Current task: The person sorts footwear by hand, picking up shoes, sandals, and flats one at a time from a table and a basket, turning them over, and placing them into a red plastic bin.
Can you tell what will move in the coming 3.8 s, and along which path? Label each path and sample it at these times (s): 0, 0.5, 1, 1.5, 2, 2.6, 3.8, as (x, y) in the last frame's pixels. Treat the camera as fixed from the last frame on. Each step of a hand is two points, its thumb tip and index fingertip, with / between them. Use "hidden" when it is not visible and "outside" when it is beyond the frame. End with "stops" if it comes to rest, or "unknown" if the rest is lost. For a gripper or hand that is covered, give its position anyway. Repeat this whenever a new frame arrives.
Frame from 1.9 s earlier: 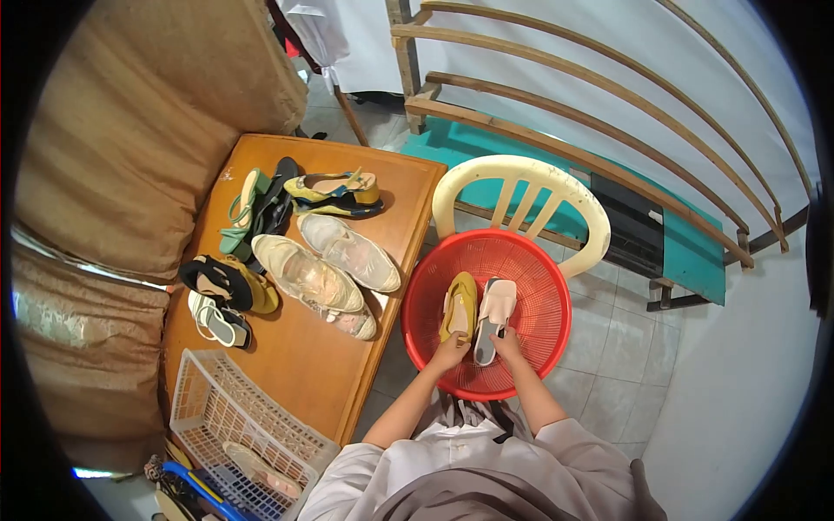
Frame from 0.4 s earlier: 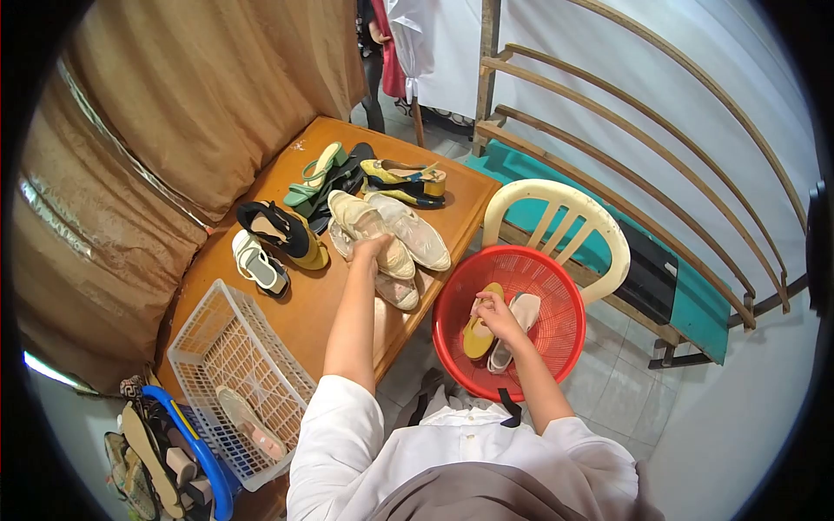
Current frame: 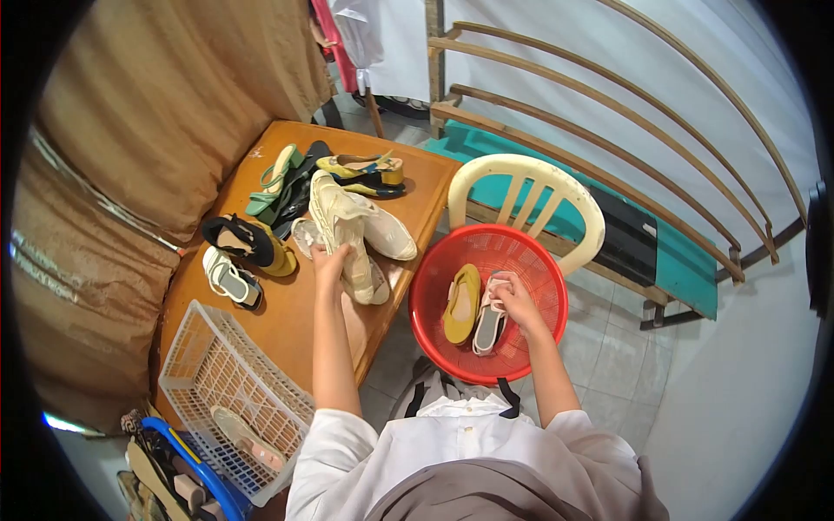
cream lace shoes: (344, 232) (500, 274) (530, 318) (525, 313) (516, 319) (521, 309) (522, 315)
beige floral shoes: (308, 237) (308, 237) (308, 237) (308, 237) (308, 237) (308, 237) (349, 298)
left hand: (348, 247)/(335, 240) (495, 309)/(486, 286) (501, 343)/(501, 322) (491, 353)/(494, 325) (489, 352)/(491, 325) (395, 286)/(384, 282) (362, 310)/(364, 303)
right hand: (494, 287)/(495, 277) (498, 314)/(514, 288) (527, 335)/(550, 329) (521, 328)/(540, 325) (511, 331)/(533, 329) (514, 294)/(525, 290) (449, 283)/(451, 276)

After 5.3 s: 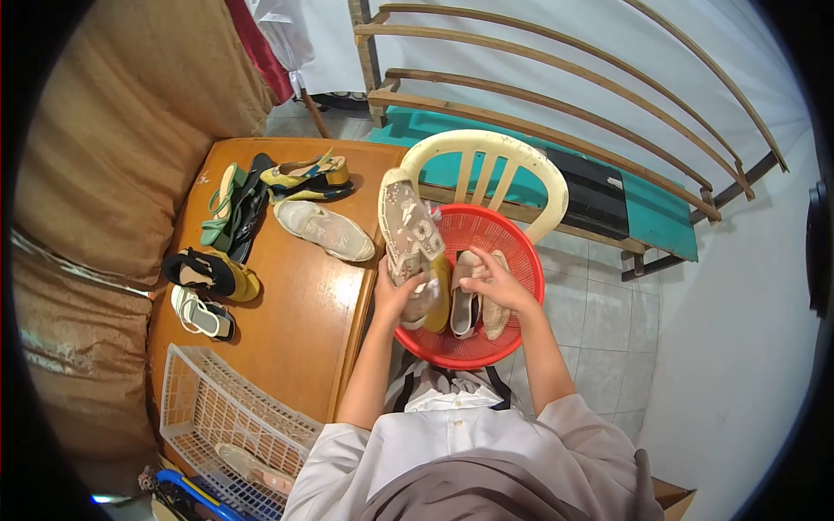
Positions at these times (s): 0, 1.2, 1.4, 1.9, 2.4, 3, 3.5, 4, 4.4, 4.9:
beige floral shoes: (409, 241) (420, 267) (434, 247) (475, 242) (475, 233) (463, 236) stops
white mesh shoes: (325, 229) (325, 229) (325, 229) (325, 229) (325, 229) (325, 229) (325, 229) (321, 229) (330, 260) (404, 265)
left hand: (421, 277)/(396, 253) (425, 290)/(403, 277) (427, 282)/(411, 257) (458, 251)/(467, 229) (456, 245)/(461, 223) (453, 273)/(445, 254) (357, 254)/(339, 252) (348, 232)/(342, 234) (348, 275)/(348, 268) (408, 316)/(392, 266)
right hand: (462, 284)/(472, 249) (511, 314)/(510, 304) (512, 314)/(510, 304) (514, 310)/(514, 300) (505, 293)/(504, 286) (497, 299)/(496, 290) (438, 286)/(435, 279) (437, 293)/(433, 285) (423, 294)/(419, 285) (428, 310)/(436, 270)

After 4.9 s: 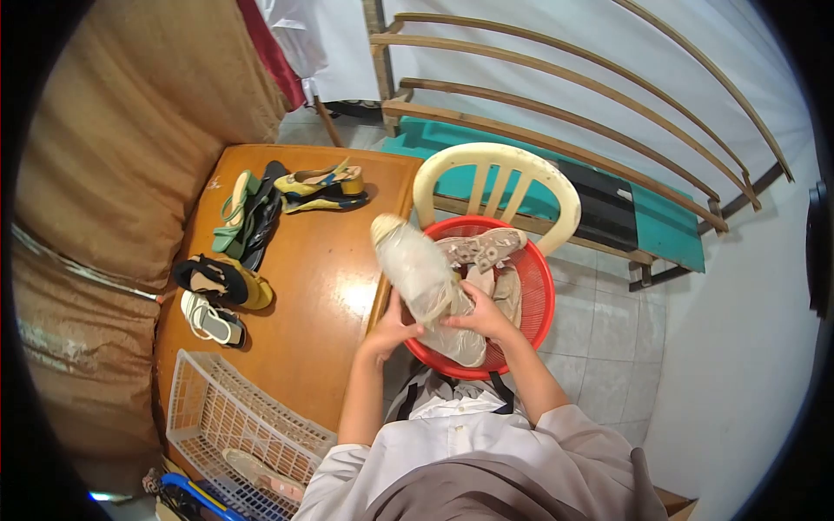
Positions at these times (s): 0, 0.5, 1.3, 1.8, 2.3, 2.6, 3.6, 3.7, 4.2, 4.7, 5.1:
white mesh shoes: (424, 280) (523, 283) (510, 308) (509, 307) (510, 308) (504, 299) stops
black flats: (208, 279) (208, 279) (208, 279) (208, 279) (208, 279) (208, 279) (202, 274) (200, 272) (321, 233) (440, 306) (466, 305)
left hand: (427, 330)/(409, 279) (512, 274)/(509, 256) (403, 324)/(408, 326) (413, 330)/(418, 328) (410, 328)/(416, 329) (337, 311)/(338, 310) (209, 271)/(216, 274) (207, 273)/(213, 272) (328, 289)/(309, 259) (416, 281)/(423, 252) (466, 276)/(461, 262)
right hand: (444, 324)/(451, 283) (525, 303)/(530, 284) (516, 302)/(525, 305) (506, 311)/(513, 295) (512, 306)/(519, 293) (486, 286)/(489, 272) (444, 279)/(446, 266) (445, 279)/(448, 266) (400, 273)/(386, 253) (451, 319)/(455, 291) (474, 319)/(483, 290)

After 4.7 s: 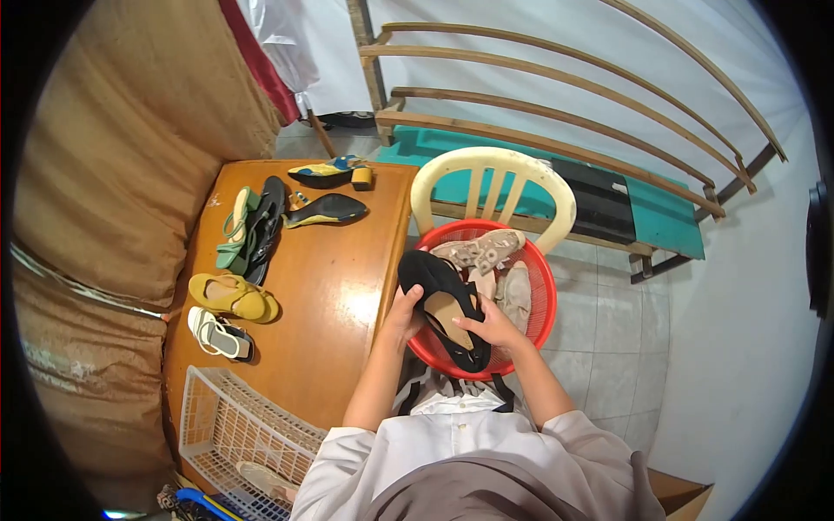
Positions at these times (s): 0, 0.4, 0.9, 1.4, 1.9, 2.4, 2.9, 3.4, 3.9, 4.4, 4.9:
black flats: (443, 309) (469, 306) (524, 299) (519, 309) (522, 312) (523, 304) stops
white strappy sandals: (220, 335) (220, 335) (220, 335) (220, 335) (220, 335) (220, 335) (217, 333) (225, 336) (231, 318) (392, 279) (447, 304)
left hand: (419, 285)/(424, 257) (467, 278)/(462, 265) (451, 293)/(436, 281) (451, 315)/(441, 303) (380, 306)/(380, 308) (231, 353)/(236, 359) (215, 333)/(227, 338) (224, 332)/(234, 330) (240, 325)/(246, 319) (405, 306)/(394, 290) (448, 316)/(449, 318)
right hand: (455, 321)/(457, 294) (477, 319)/(485, 291) (525, 304)/(523, 301) (520, 318)/(534, 312) (517, 296)/(531, 281) (439, 286)/(443, 264) (413, 302)/(413, 286) (371, 320)/(368, 310) (356, 320)/(353, 305) (402, 314)/(407, 284) (447, 324)/(453, 315)

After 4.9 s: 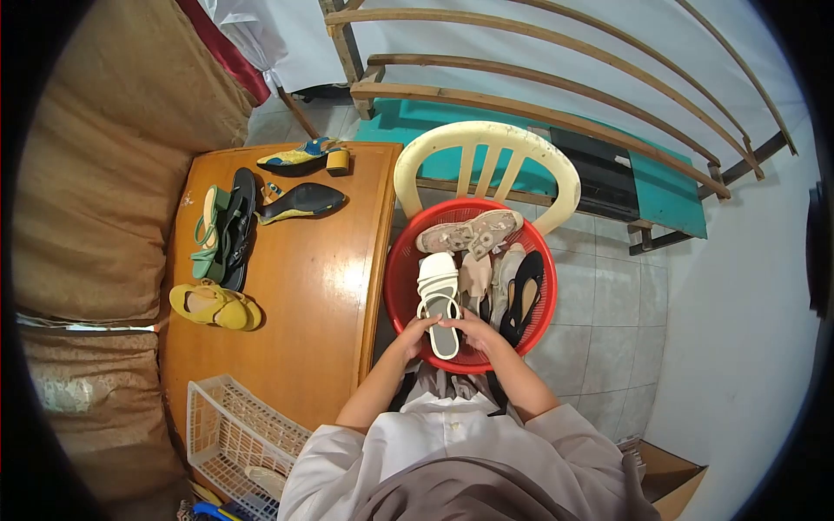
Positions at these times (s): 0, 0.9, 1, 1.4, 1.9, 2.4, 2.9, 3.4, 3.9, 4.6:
white strappy sandals: (439, 302) (421, 294) stops
mustard yellow flat: (210, 305) (210, 305) (210, 305) (210, 305) (210, 305) (213, 303) (213, 302) (255, 296) (375, 291) (468, 302)
left hand: (441, 314)/(442, 312) (422, 307)/(415, 301) (416, 309)/(399, 294) (410, 305)/(398, 286) (251, 317)/(255, 324) (224, 305)/(232, 311) (222, 303)/(227, 303) (264, 320)/(275, 305) (334, 298)/(338, 276) (440, 291)/(425, 290)
right hand: (440, 323)/(447, 308) (419, 312)/(432, 296) (415, 311)/(435, 295) (423, 316)/(442, 288) (361, 299)/(365, 271) (326, 328)/(324, 300) (329, 333)/(327, 307) (328, 324)/(330, 305) (407, 339)/(403, 293) (474, 332)/(472, 311)

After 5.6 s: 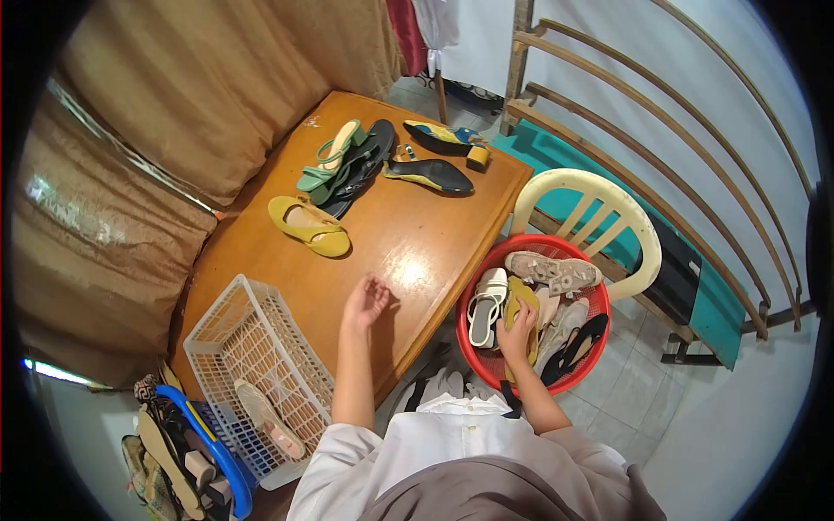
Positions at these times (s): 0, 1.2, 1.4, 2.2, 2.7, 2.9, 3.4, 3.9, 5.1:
mustard yellow flat: (309, 225) (323, 249) (387, 243) (550, 339) (544, 333) (553, 330) (552, 321) stops
left hand: (370, 273)/(373, 278) (340, 268)/(329, 258) (403, 288)/(381, 264) (512, 333)/(510, 336) (495, 330)/(495, 333) (492, 328)/(492, 332) (479, 324)/(479, 328) (395, 240)/(396, 242) (314, 175)/(315, 186)
right hand: (505, 321)/(520, 300) (504, 324)/(508, 310) (495, 315)/(502, 300) (546, 340)/(543, 336) (545, 341)/(554, 336) (550, 337)/(570, 323) (528, 339)/(544, 320) (504, 306)/(519, 288) (517, 296)/(531, 281)

